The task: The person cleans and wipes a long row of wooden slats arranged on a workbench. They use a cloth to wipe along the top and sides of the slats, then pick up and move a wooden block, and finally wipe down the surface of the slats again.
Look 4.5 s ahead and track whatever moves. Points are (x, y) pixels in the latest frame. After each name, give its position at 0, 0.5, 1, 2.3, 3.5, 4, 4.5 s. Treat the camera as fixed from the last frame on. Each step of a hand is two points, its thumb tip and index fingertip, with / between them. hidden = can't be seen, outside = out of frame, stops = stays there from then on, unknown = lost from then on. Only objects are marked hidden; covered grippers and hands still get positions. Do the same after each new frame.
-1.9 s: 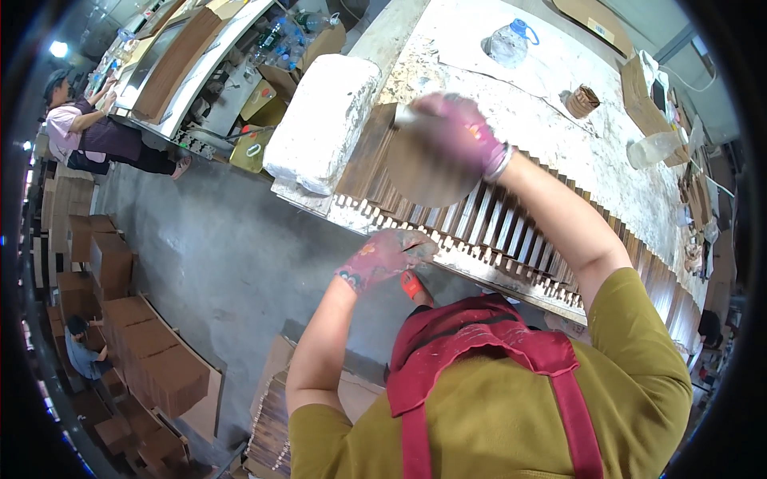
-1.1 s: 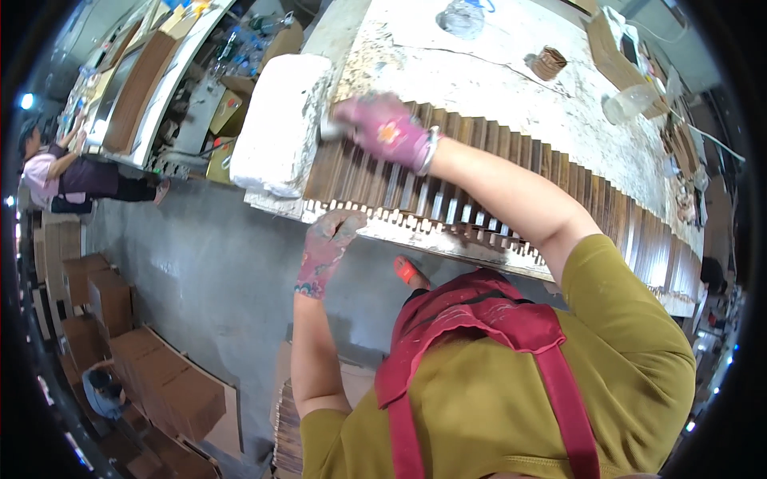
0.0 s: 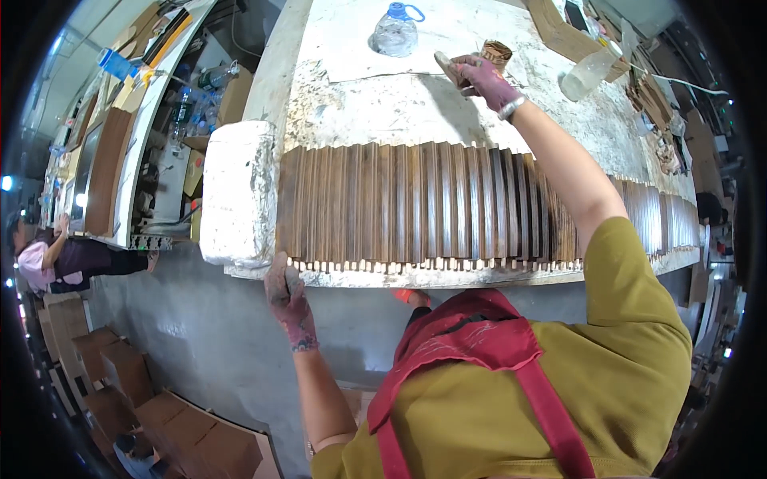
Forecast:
small grey sanding block: (448, 67) (429, 61) (435, 63) stops
stained white cloth: hidden hidden (691, 163) (674, 163) (730, 206) (629, 207) (605, 190)
left hand: (289, 276)/(282, 257) (282, 271)/(275, 261) (277, 268)/(267, 253) (553, 259)/(554, 238) (624, 194)/(623, 170) (572, 186)/(558, 176) (543, 213)/(533, 198)
right hand: (451, 65)/(449, 68) (435, 75)/(438, 60) (564, 179)/(560, 162) (678, 167)/(678, 167) (702, 204)/(697, 184) (668, 209)/(659, 197) (664, 158)/(666, 151)

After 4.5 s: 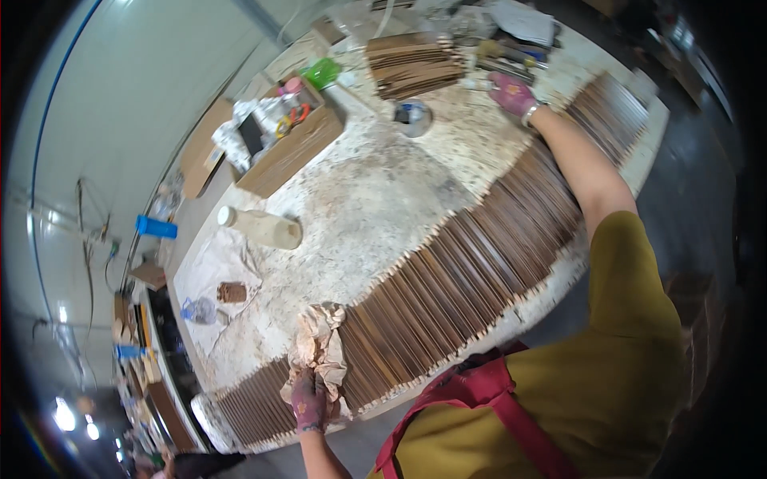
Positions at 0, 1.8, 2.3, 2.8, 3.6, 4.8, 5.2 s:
stained white cloth: (319, 353) (275, 423) (264, 414) (214, 431) (228, 420) (199, 428) (200, 428)
left hand: (317, 380)/(310, 369) (264, 383)/(257, 377) (209, 406)/(200, 397) (182, 440)/(166, 432) (233, 451)/(225, 444) (260, 435)/(243, 434) (267, 439)/(244, 434)
right hand: (488, 95)/(487, 79) (319, 273)/(302, 255) (258, 370)/(240, 350) (218, 414)/(214, 398) (233, 409)/(223, 389) (229, 416)/(224, 411) (214, 413)/(213, 407)

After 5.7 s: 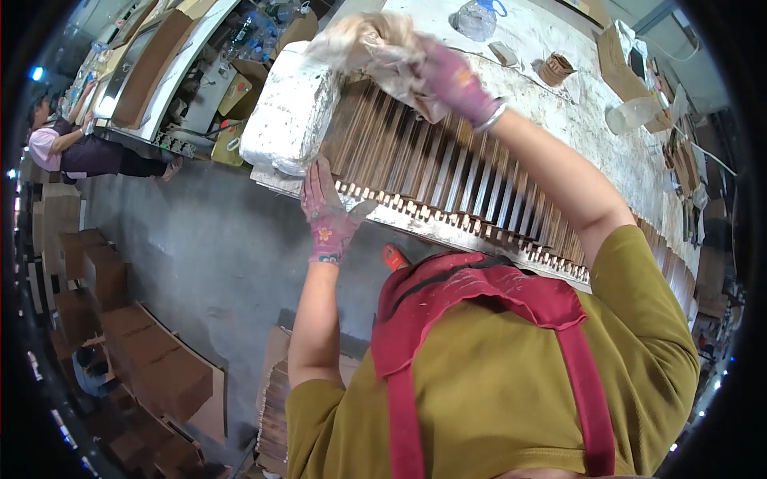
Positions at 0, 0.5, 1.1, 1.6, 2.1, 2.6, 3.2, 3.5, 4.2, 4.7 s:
stained white cloth: (378, 57) (449, 57) (411, 162) (411, 124) (452, 71) (470, 71) (401, 98) (440, 63) (446, 138) (479, 156)
left hand: (375, 200)/(321, 161) (398, 211)/(334, 177) (421, 215)/(371, 184) (418, 203)/(397, 178) (417, 205)/(399, 179) (416, 204)/(399, 178) (414, 205)/(395, 179) (414, 203)/(396, 177) (432, 227)/(397, 197) (460, 233)/(433, 206)
right hand: (401, 93)/(388, 84) (444, 94)/(435, 92) (437, 172)/(415, 165) (432, 155)/(413, 149) (462, 75)/(449, 61) (480, 64)/(471, 52) (439, 124)/(419, 112) (471, 77)/(453, 62) (462, 178)/(447, 159) (493, 199)/(475, 187)

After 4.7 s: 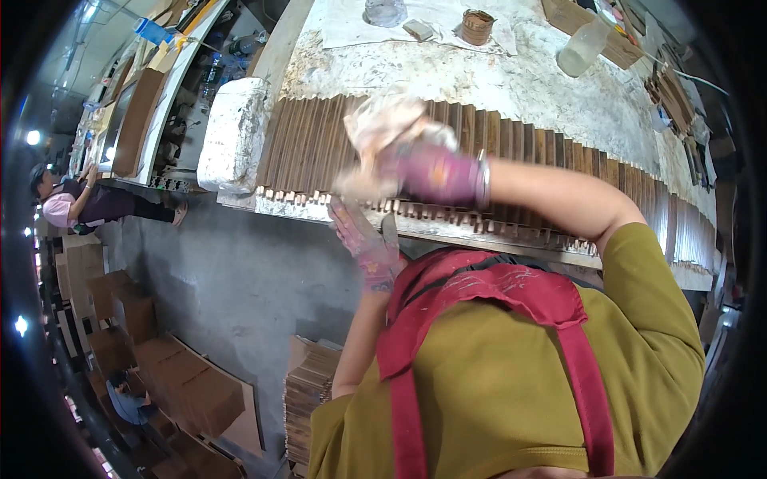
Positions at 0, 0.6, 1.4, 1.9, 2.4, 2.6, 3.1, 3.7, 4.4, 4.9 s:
stained white cloth: (383, 138) (452, 277) (457, 166) (468, 84) (476, 68) (451, 114) (473, 159) (528, 275) (550, 130) (572, 178)
left hand: (393, 217)/(361, 195) (434, 238)/(402, 216) (453, 235)/(424, 207) (452, 217)/(429, 192) (449, 231)/(434, 209) (456, 236)/(443, 218) (448, 234)/(435, 219) (490, 251)/(478, 230) (531, 249)/(530, 233) (502, 248)/(502, 234)
right hand: (409, 176)/(388, 169) (460, 225)/(425, 225) (476, 205)/(452, 197) (485, 132)/(456, 119) (495, 60)/(478, 46) (480, 141)/(463, 118) (480, 198)/(458, 184) (551, 240)/(528, 240) (558, 169)/(548, 153) (586, 207)/(572, 204)

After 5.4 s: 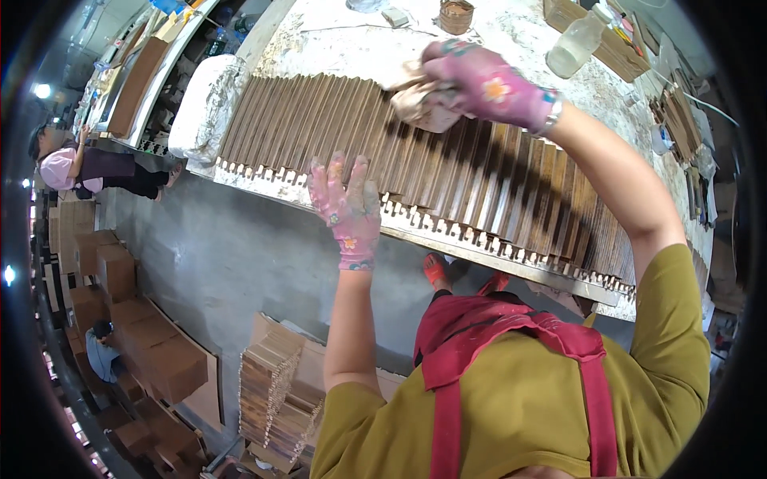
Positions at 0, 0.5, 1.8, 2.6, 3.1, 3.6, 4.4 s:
stained white cloth: (422, 99) (352, 102) (379, 85) (388, 83) (496, 132) (466, 150) (550, 155)
left hand: (373, 180)/(364, 162) (370, 182)/(364, 165) (370, 183)/(364, 168) (369, 184)/(361, 165) (355, 189)/(354, 170) (452, 233)/(438, 209) (463, 259)/(467, 244)
right hand: (444, 92)/(425, 78) (370, 143)/(372, 131) (395, 101)/(383, 94) (398, 83)/(397, 79) (517, 131)/(512, 97) (472, 144)/(462, 144) (550, 196)/(548, 176)

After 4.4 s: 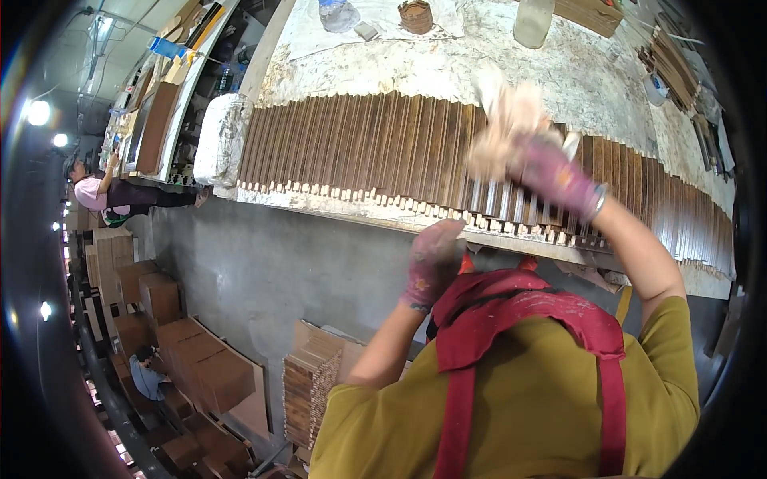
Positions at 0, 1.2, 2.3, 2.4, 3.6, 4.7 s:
stained white cloth: (509, 126) (574, 190) (522, 166) (522, 229) (576, 243) (641, 139)
left hand: (456, 240)/(456, 225) (565, 209)/(564, 183) (509, 245)/(507, 242) (510, 247)/(510, 233) (561, 260)/(566, 241) (587, 263)/(583, 252)
right hand: (518, 165)/(512, 146) (596, 199)/(577, 182) (535, 183)/(511, 160) (547, 221)/(521, 201) (594, 232)/(578, 225) (644, 171)/(630, 148)

